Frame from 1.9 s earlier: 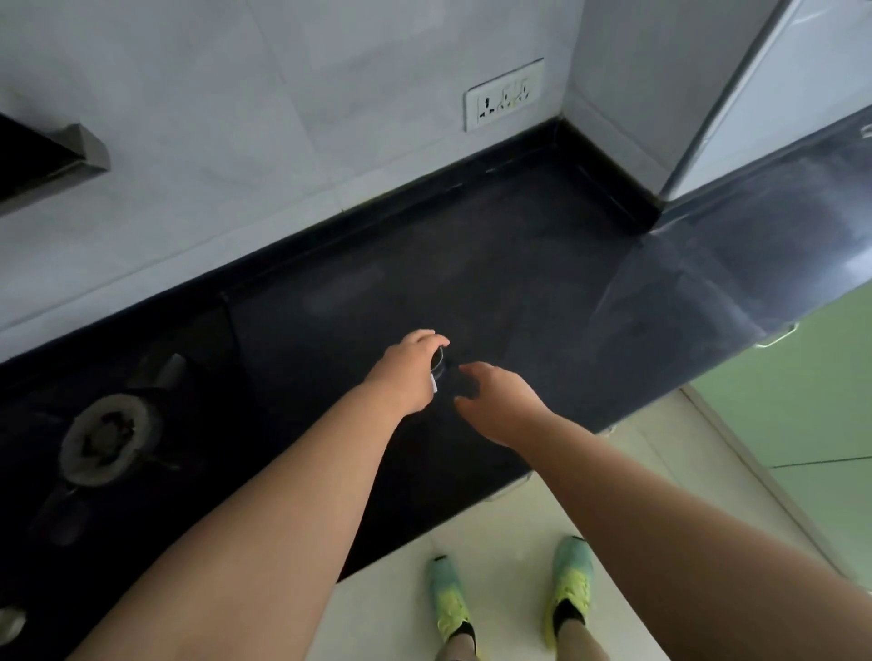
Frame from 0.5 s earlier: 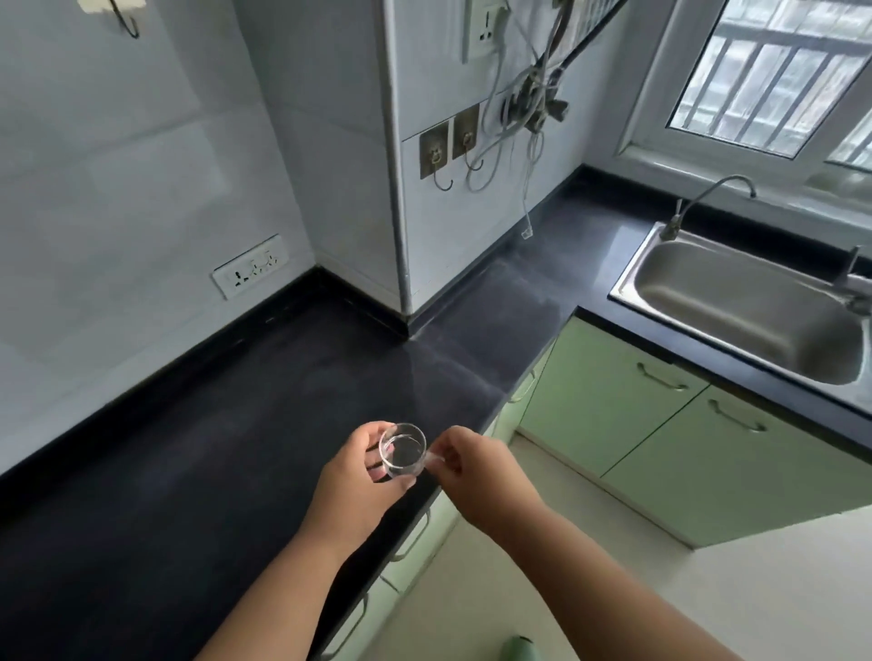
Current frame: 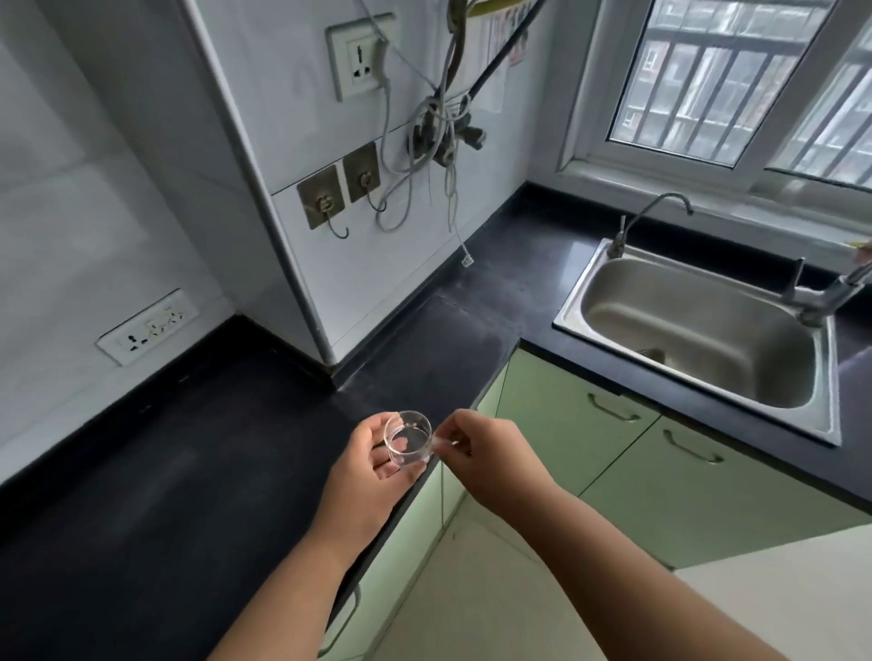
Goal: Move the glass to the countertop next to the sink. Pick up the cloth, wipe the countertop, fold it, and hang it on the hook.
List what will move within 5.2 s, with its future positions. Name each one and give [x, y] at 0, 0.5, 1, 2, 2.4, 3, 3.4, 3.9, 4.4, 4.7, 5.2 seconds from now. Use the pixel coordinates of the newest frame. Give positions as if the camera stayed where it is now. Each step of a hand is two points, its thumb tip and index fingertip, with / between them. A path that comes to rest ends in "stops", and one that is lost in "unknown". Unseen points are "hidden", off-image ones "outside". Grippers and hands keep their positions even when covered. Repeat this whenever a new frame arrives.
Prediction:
small clear glass cup with handle: [407, 439] [487, 336] [545, 268] [547, 222] [542, 219] [534, 201] [535, 202] [535, 202] hidden hidden hidden
left hand: [427, 463]/[399, 418] [502, 356]/[486, 321] [554, 286]/[542, 257] [557, 228]/[542, 215] [548, 223]/[533, 210] [541, 206]/[525, 192] [545, 212]/[537, 205] [531, 255]/[521, 258] [409, 434]/[382, 431] outside unknown
right hand: [439, 441]/[439, 438] [513, 343]/[514, 344] [569, 273]/[568, 275] [569, 225]/[562, 221] [556, 228]/[550, 218] [549, 217]/[545, 199] [564, 212]/[558, 216] [532, 247]/[528, 250] [439, 364]/[408, 360] outside unknown

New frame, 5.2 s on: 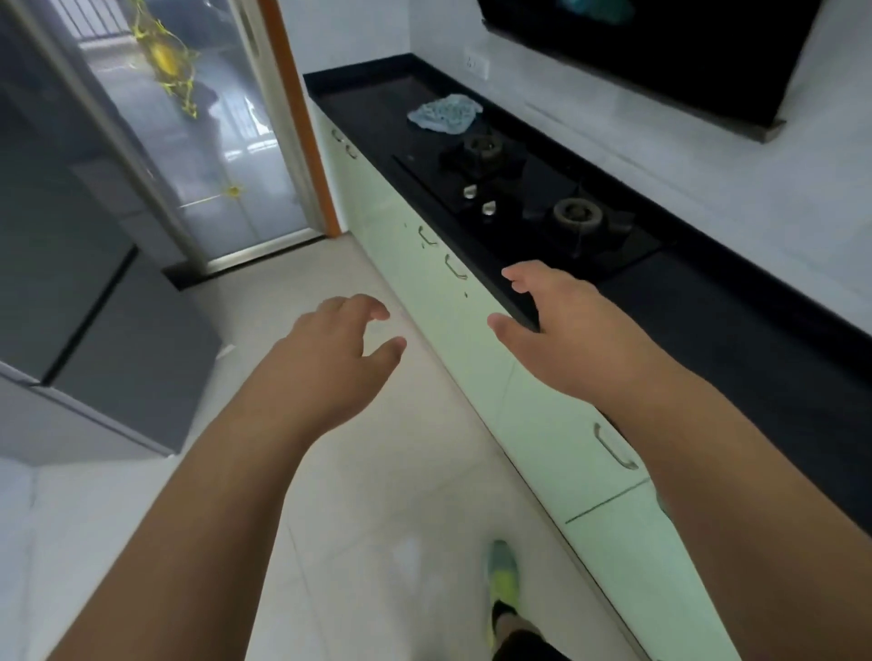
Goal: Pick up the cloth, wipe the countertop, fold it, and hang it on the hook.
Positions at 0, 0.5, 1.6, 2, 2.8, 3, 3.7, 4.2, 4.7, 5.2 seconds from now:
light blue polka-dot cloth: [446, 113] [446, 113] [446, 113] [446, 113] [444, 116] [429, 106] [413, 86] [404, 65] [405, 85] [403, 97]
left hand: [403, 333]/[389, 312] [329, 175]/[318, 170] [306, 43]/[309, 49] [347, 56]/[349, 68] [391, 98]/[398, 103] [385, 106]/[402, 100] [396, 58]/[406, 52] [380, 55]/[383, 63] [390, 52]/[401, 46] [391, 51]/[395, 49]
right hand: [493, 312]/[505, 266] [387, 147]/[394, 129] [356, 56]/[366, 59] [387, 60]/[392, 68] [410, 120]/[419, 133] [398, 110]/[398, 124] [386, 69]/[400, 72] [391, 31]/[393, 26] [396, 63]/[410, 50] [385, 77]/[400, 70]

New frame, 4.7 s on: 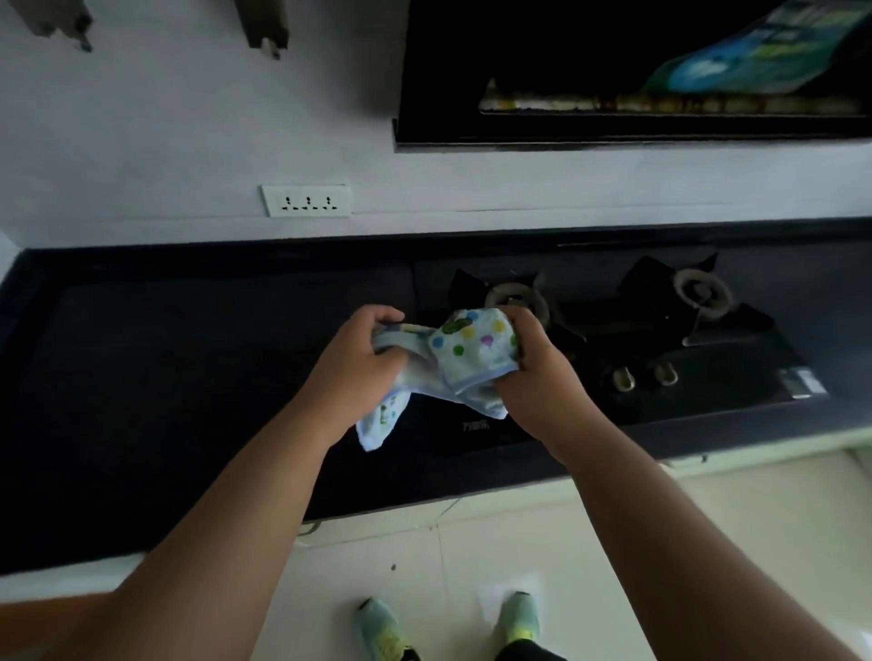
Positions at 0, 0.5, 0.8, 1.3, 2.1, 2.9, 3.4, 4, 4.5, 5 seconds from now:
light blue polka-dot cloth: [443, 365] [627, 411] outside outside outside outside outside outside outside outside
left hand: [399, 350]/[407, 317] [610, 377]/[624, 368] outside outside outside outside outside outside outside outside
right hand: [497, 366]/[489, 317] [719, 442]/[717, 397] outside outside outside outside outside outside outside outside

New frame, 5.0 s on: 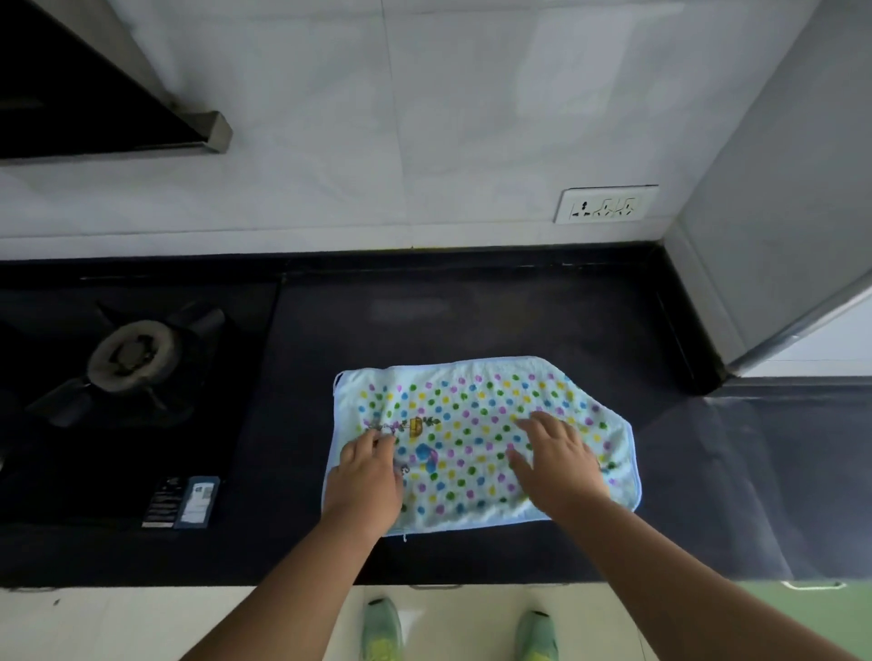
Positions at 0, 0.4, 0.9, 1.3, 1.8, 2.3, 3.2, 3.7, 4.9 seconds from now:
light blue polka-dot cloth: [474, 439] [463, 424] [443, 393] [483, 361] [569, 366] [444, 387] [470, 365] [498, 408] [481, 446]
left hand: [400, 464]/[391, 430] [375, 447]/[368, 406] [378, 394]/[376, 367] [452, 342]/[440, 314] [517, 345]/[513, 317] [407, 407]/[383, 375] [420, 393]/[414, 357] [441, 412]/[442, 371] [499, 438]/[473, 360]
right hand: [508, 445]/[517, 412] [388, 424]/[410, 377] [379, 411]/[390, 367] [477, 342]/[494, 310] [542, 337]/[570, 313] [426, 392]/[445, 352] [435, 357]/[452, 319] [442, 430]/[452, 389] [520, 383]/[483, 368]

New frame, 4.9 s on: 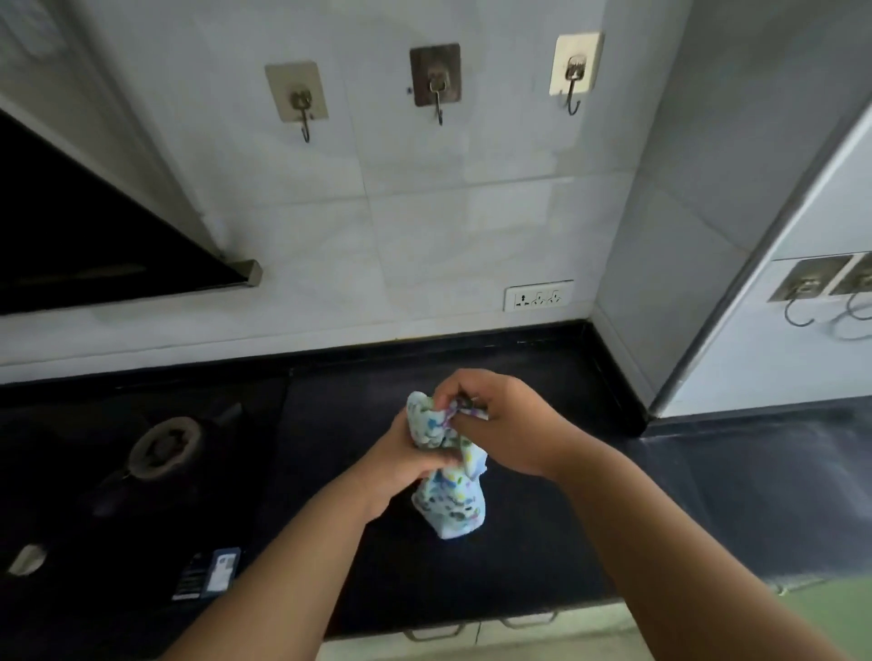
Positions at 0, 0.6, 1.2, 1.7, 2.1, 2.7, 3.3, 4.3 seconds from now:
light blue polka-dot cloth: [448, 470] [444, 399] [451, 373] [448, 362] [444, 420] [446, 375] [446, 371] [470, 498]
left hand: [463, 467]/[443, 416] [451, 338]/[465, 319] [407, 284]/[399, 264] [381, 309]/[371, 288] [366, 341]/[349, 331] [350, 344]/[359, 345] [347, 323]/[361, 322] [395, 520]/[409, 523]
right hand: [464, 419]/[439, 410] [468, 350]/[456, 381] [521, 256]/[516, 264] [557, 270]/[543, 276] [533, 325]/[529, 302] [532, 338]/[533, 339] [544, 330]/[529, 325] [564, 530]/[550, 528]

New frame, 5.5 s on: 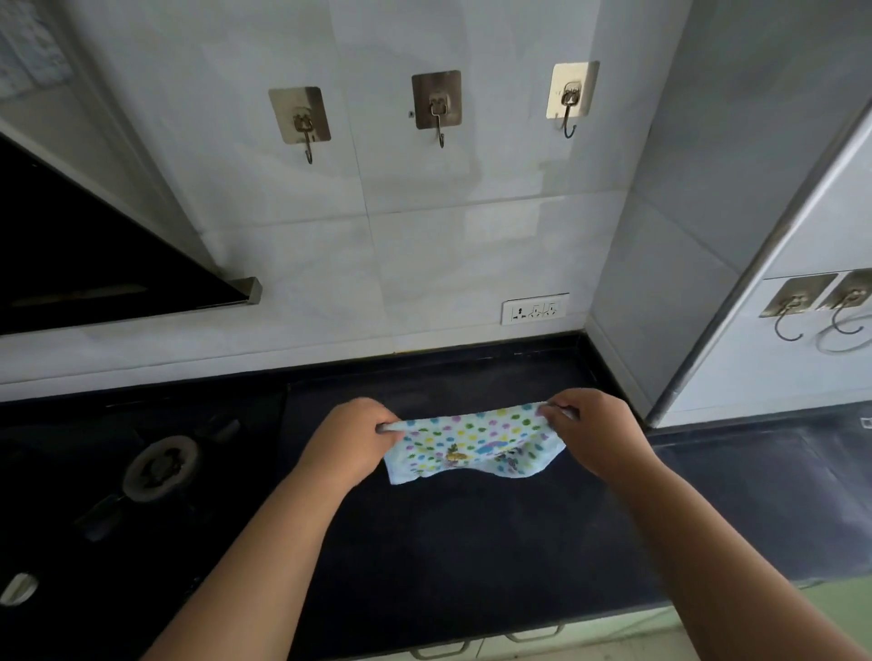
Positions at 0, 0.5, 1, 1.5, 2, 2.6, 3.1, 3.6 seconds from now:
light blue polka-dot cloth: [470, 442] [456, 401] [460, 530] [457, 508] [457, 508] [445, 420] [439, 271] [434, 153]
left hand: [394, 426]/[400, 425] [379, 375]/[397, 369] [399, 588]/[406, 591] [392, 512]/[382, 470] [417, 560]/[410, 524] [380, 417]/[378, 409] [344, 246]/[378, 249] [371, 143]/[369, 126]
right hand: [547, 407]/[547, 414] [537, 379]/[533, 374] [544, 569]/[533, 577] [521, 493]/[510, 458] [513, 549]/[509, 528] [517, 402]/[513, 399] [533, 245]/[499, 241] [515, 135]/[496, 119]

